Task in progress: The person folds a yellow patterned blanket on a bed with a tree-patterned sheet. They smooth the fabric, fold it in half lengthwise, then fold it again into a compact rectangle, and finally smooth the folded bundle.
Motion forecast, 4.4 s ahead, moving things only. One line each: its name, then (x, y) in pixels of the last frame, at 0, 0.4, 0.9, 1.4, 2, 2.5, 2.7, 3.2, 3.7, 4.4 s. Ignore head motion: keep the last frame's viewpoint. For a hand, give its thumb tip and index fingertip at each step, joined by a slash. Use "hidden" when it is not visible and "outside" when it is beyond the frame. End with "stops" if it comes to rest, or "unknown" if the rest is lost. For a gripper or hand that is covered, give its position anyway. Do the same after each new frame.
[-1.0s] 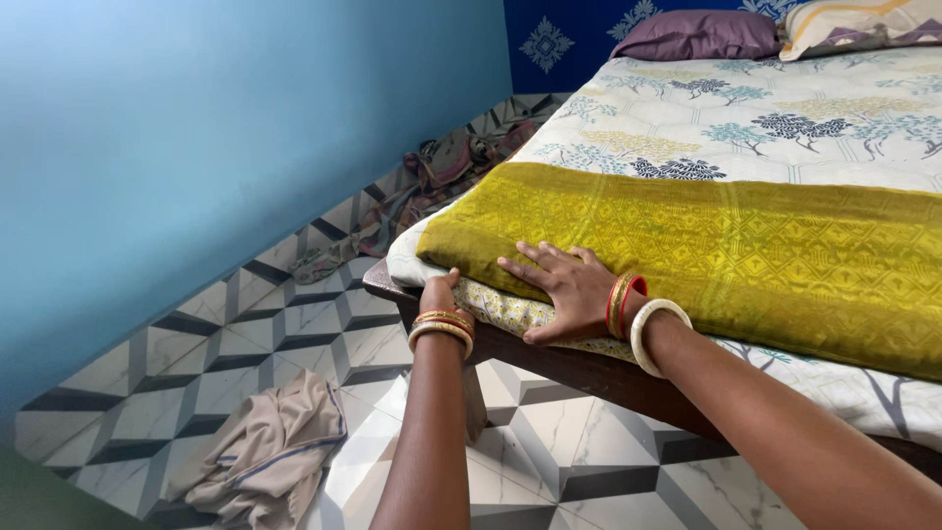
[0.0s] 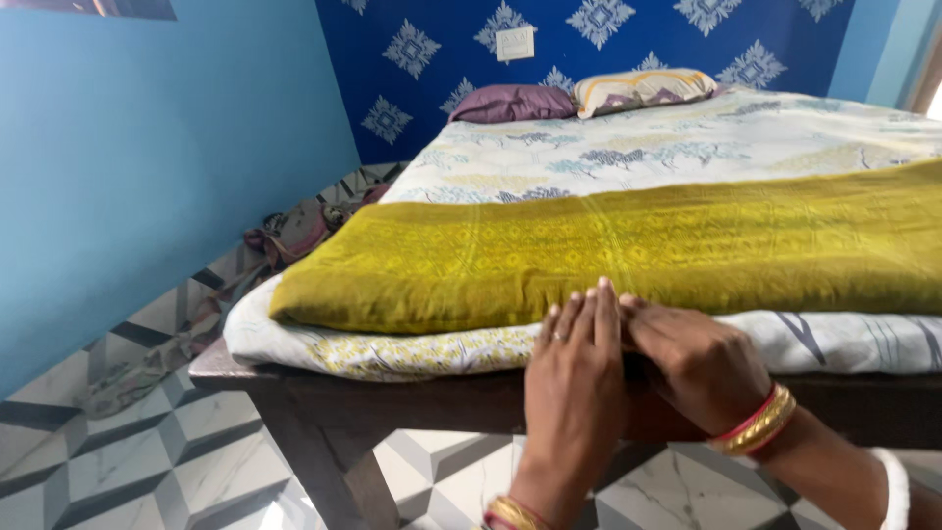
white tree-patterned bedsheet: (618, 159) (638, 165) (639, 161) (655, 163) (657, 158) (649, 158) (639, 156) (651, 163) stops
left hand: (604, 351)/(600, 287) (686, 321)/(694, 288) (731, 317)/(736, 313) (805, 319)/(809, 271) (825, 325)/(839, 289) (811, 317)/(844, 267) (813, 364)/(818, 265) (688, 285)/(673, 238) (658, 273)/(643, 247) outside
right hand: (640, 338)/(623, 306) (716, 331)/(705, 302) (767, 322)/(757, 305) (838, 342)/(832, 314) (903, 351)/(874, 314) (903, 347)/(887, 311) (857, 303)/(837, 292) (648, 252)/(659, 229) (664, 291)/(655, 245) outside

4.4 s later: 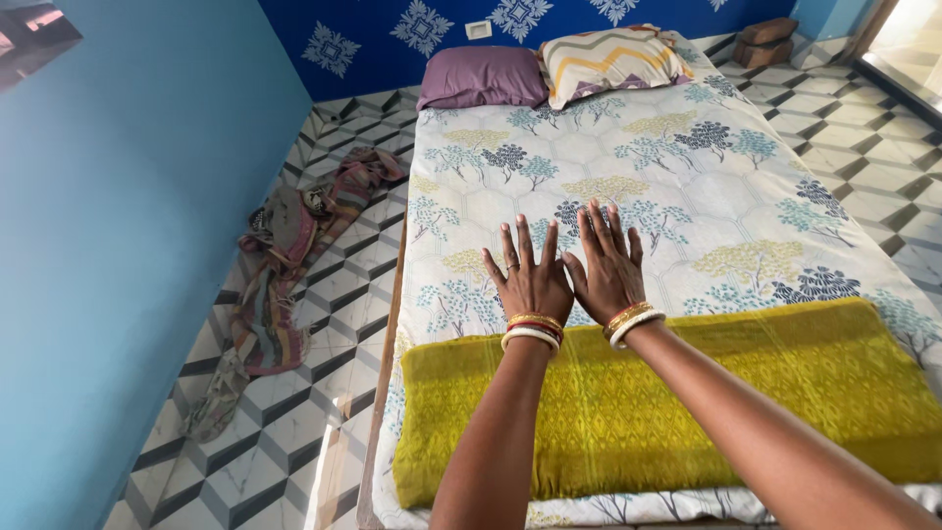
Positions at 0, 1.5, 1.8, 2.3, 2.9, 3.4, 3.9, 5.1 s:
white tree-patterned bedsheet: (626, 228) (626, 228) (536, 297) (538, 294) (530, 292) (523, 299) (517, 302) (491, 280)
left hand: (560, 259)/(554, 220) (421, 346)/(409, 344) (407, 328)/(403, 334) (424, 322)/(420, 332) (421, 319)/(425, 328) (421, 296)/(419, 308) (424, 289)/(423, 300) (424, 277)/(429, 280)
right hand: (566, 254)/(584, 208) (434, 365)/(425, 343) (435, 355)/(432, 334) (431, 353)/(432, 336) (418, 341)/(419, 319) (419, 343)/(418, 325) (416, 342)/(415, 322) (416, 280)/(425, 263)

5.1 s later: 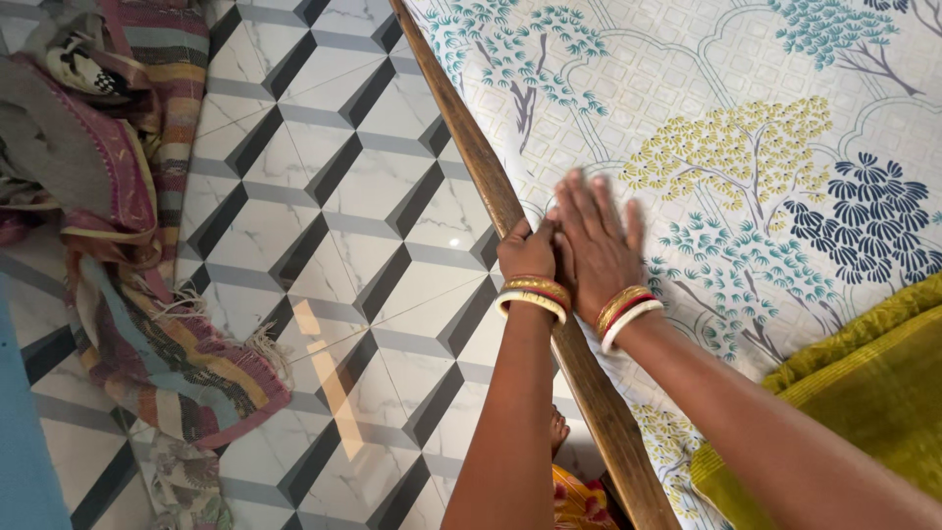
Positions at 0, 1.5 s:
white tree-patterned bedsheet: (736, 177) (638, 44)
left hand: (550, 212)/(556, 213) (537, 85)/(509, 39)
right hand: (563, 237)/(566, 185) (839, 93)/(896, 102)

